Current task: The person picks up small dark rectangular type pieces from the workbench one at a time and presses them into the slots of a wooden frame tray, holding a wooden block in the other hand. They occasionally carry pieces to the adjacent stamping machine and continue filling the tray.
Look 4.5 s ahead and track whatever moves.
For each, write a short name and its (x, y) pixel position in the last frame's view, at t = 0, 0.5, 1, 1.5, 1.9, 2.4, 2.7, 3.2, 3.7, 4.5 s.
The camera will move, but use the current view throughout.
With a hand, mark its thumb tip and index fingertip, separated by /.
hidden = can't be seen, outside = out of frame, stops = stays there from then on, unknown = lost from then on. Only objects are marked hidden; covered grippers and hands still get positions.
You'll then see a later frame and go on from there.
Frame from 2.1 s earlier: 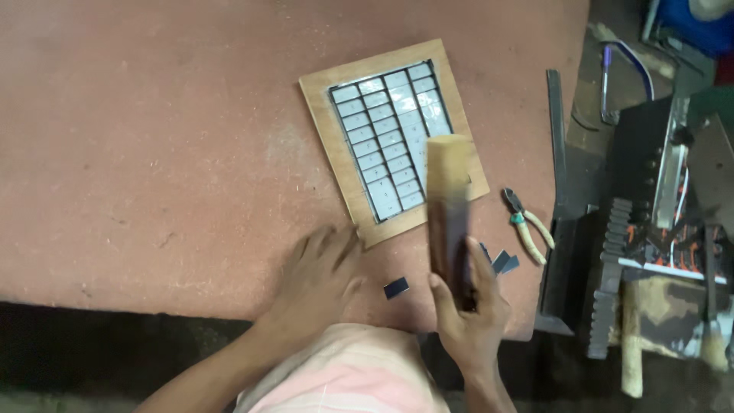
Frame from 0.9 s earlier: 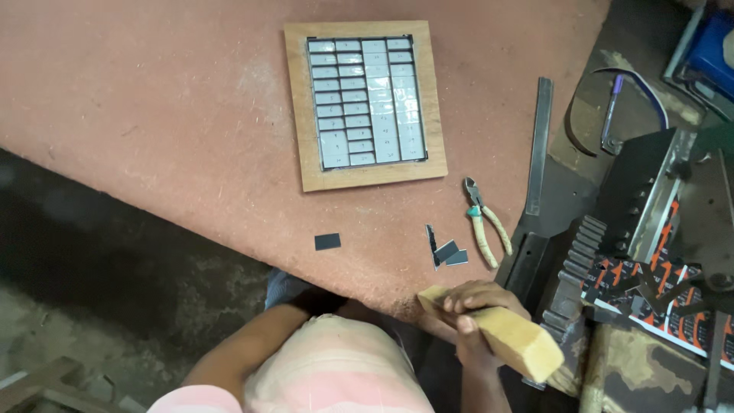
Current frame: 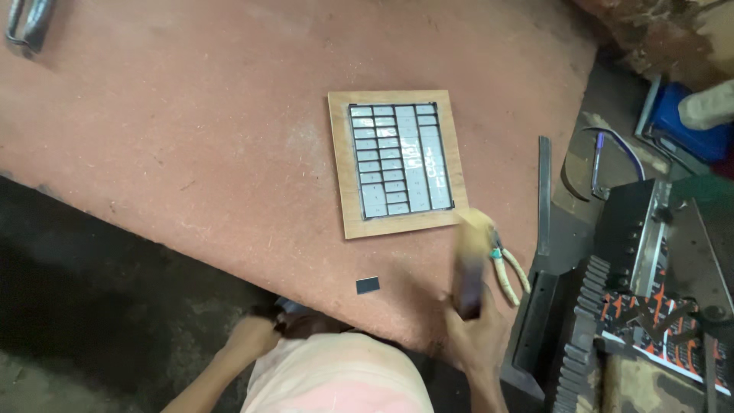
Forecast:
wooden block: (471, 264) (408, 190) (364, 133) (470, 178) (524, 386) (534, 405) (529, 387) (530, 372) (528, 365) (427, 297)
small dark rectangular metal piece: (473, 293) (473, 293) (473, 293) (473, 293) (473, 293) (481, 295) (432, 271) (377, 188) (377, 192) (376, 196)
left hand: (289, 328)/(282, 325) (347, 244)/(354, 228) (356, 251)/(356, 240) (351, 244)/(356, 234) (423, 294)/(434, 281) (475, 288)/(483, 283) (428, 275)/(427, 270) (368, 186)/(377, 181) (366, 190)/(374, 187) (365, 193)/(372, 190)
right hand: (448, 298)/(478, 274) (410, 236)/(433, 194) (335, 129)/(351, 113) (428, 175)/(446, 163) (500, 368)/(510, 363) (506, 376)/(512, 370) (498, 357)/(506, 354) (495, 347)/(507, 343) (490, 340)/(503, 337) (416, 331)/(444, 316)

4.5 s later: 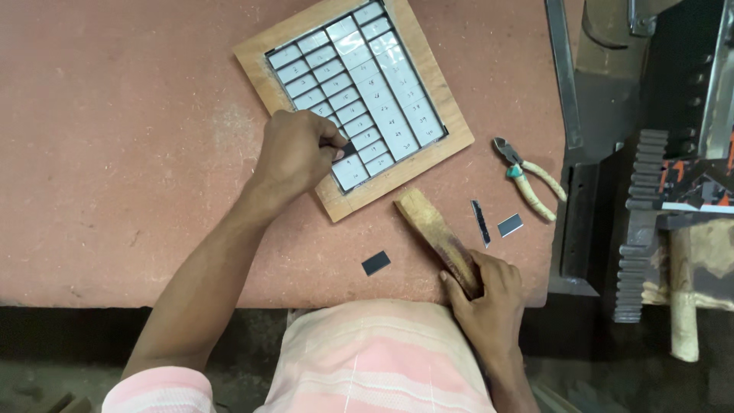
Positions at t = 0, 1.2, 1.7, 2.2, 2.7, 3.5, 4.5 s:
wooden block: (445, 247) (444, 247) (441, 245) (444, 242) (462, 245) stops
wooden-handled hammer: (681, 287) (681, 287) (681, 287) (681, 287) (681, 288) (651, 276) (651, 276)
small dark rectangular metal piece: (347, 149) (347, 151) (347, 151) (346, 151) (411, 205) (621, 234) (608, 208)
left hand: (334, 149)/(342, 141) (337, 157)/(345, 148) (336, 155)/(341, 146) (338, 154)/(341, 142) (401, 205)/(399, 194) (603, 230)/(593, 231) (595, 210)/(603, 187)
right hand: (446, 276)/(471, 252) (446, 278)/(469, 253) (445, 277)/(466, 250) (444, 269)/(467, 244) (657, 267)/(668, 262) (646, 290)/(672, 270) (646, 289)/(660, 274)

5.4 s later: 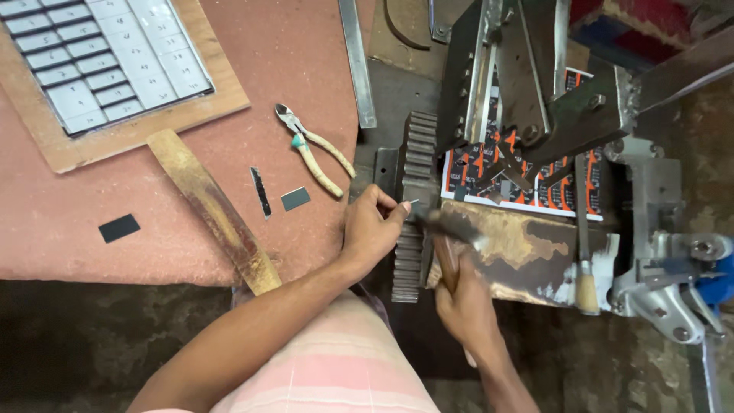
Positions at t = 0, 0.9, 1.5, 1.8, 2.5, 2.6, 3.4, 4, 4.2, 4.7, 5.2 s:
wooden block: (214, 212) (206, 197) (228, 199) (229, 201) (268, 223) (277, 209) (175, 125) (147, 133) (149, 106) (142, 92) (152, 123)
wooden-handled hammer: (451, 268) (471, 271) stops
small dark rectangular metal piece: (413, 208) (70, 142) (117, 107) (121, 111) (56, 44) (91, 84) (94, 102) (95, 103) (103, 104) (106, 94) (106, 94)
wooden frame tray with slots: (105, 46) (105, 46) (105, 46) (105, 46) (105, 46) (105, 46) (105, 46) (105, 46) (105, 46) (105, 46) (102, 14)
left hand: (407, 205)/(392, 210) (70, 153)/(72, 134) (112, 113)/(111, 98) (111, 115)/(118, 109) (60, 60)/(65, 34) (84, 78)/(82, 67) (88, 106)/(70, 85) (90, 106)/(67, 77) (96, 111)/(76, 81) (86, 185)/(82, 155) (125, 168)/(127, 149)
right hand: (447, 279)/(458, 264) (245, 230)/(254, 197) (238, 233)/(262, 204) (235, 234)/(259, 205) (262, 249)/(278, 235) (264, 242)/(268, 225) (164, 201)/(198, 140) (165, 188)/(168, 125) (136, 176)/(160, 112) (111, 166)/(93, 98) (175, 177)/(164, 117)

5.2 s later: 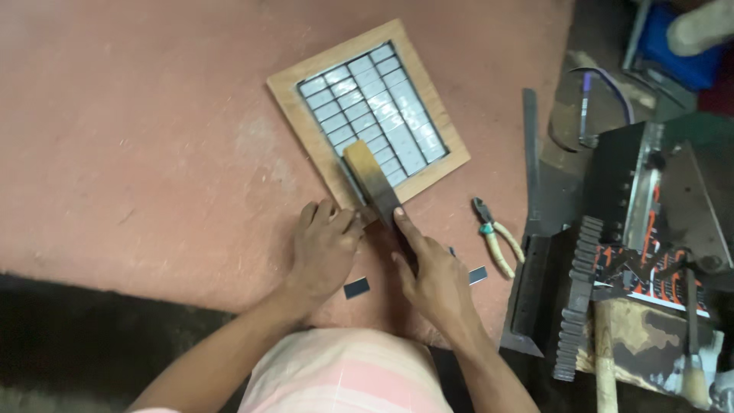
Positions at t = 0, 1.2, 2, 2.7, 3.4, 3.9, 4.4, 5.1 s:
wooden block: (383, 204) (424, 279) (405, 292) stops
wooden-handled hammer: (603, 356) (603, 356) (603, 356) (603, 356) (603, 356) (603, 356) (602, 345) (581, 312)
small dark rectangular metal piece: (477, 275) (477, 275) (420, 306) (365, 177) (367, 180) (404, 222) (550, 297) (545, 290)
left hand: (354, 236)/(357, 221) (346, 235)/(347, 217) (411, 316)/(418, 303) (359, 180)/(361, 169) (360, 182)/(362, 178) (396, 222)/(395, 219) (545, 295)/(540, 293) (541, 289)/(532, 295)
right hand: (402, 252)/(413, 210) (430, 319)/(453, 285) (433, 312)/(430, 301) (431, 282)/(436, 275) (451, 293)/(453, 292) (560, 352)/(565, 352) (598, 339)/(598, 334) (582, 324)/(590, 304)

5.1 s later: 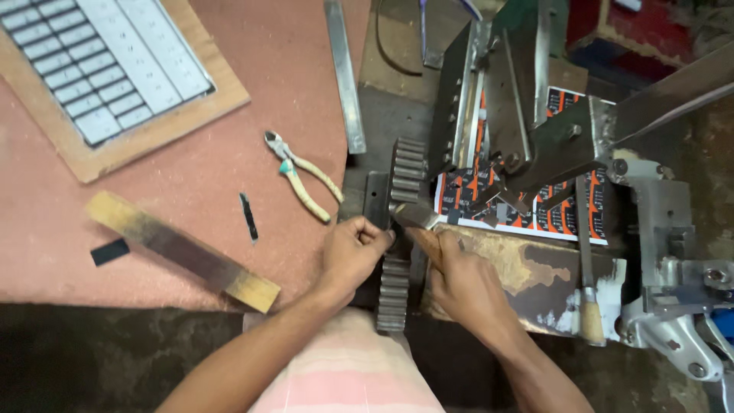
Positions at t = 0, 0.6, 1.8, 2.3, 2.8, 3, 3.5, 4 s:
wooden-handled hammer: (434, 252) (458, 261) (461, 261) (446, 262) (445, 262) (438, 252) (439, 265) (458, 262)
small dark rectangular metal piece: (392, 234) (387, 227) (398, 222) (396, 225) (388, 212) (389, 212) (384, 209) (297, 211)
left hand: (390, 233)/(381, 242) (386, 233)/(386, 210) (392, 226)/(379, 236) (391, 230)/(379, 241) (387, 209)/(377, 207) (387, 212)/(376, 211) (386, 210)/(377, 204) (290, 212)/(283, 201)
right hand: (438, 266)/(443, 242) (446, 272)/(457, 252) (442, 263)/(450, 252) (444, 273)/(451, 248) (442, 279)/(450, 250) (440, 270)/(445, 256) (441, 281)/(448, 256) (452, 255)/(463, 239)

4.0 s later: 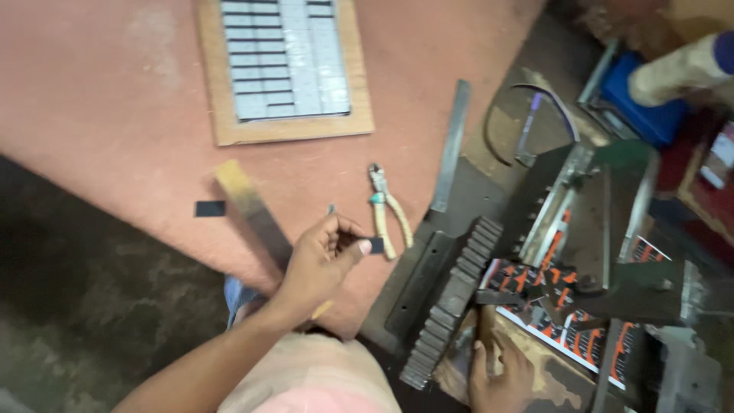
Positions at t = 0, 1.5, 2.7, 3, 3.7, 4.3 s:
wooden block: (266, 232) (284, 236) (306, 155) (305, 143) (316, 188) (331, 174)
wooden-handled hammer: (486, 350) (461, 352) stops
small dark rectangular metal piece: (373, 245) (276, 119) (263, 113) (263, 111) (264, 120) (265, 119)
left hand: (366, 244)/(365, 233) (268, 118)/(276, 112) (257, 119)/(260, 104) (256, 118)/(257, 101) (260, 126)/(263, 107) (257, 130)/(262, 113)
right hand: (481, 341)/(497, 330) (283, 267)/(318, 249) (281, 206)/(326, 176) (287, 195)/(319, 164) (287, 224)/(321, 204) (292, 219)/(345, 192)

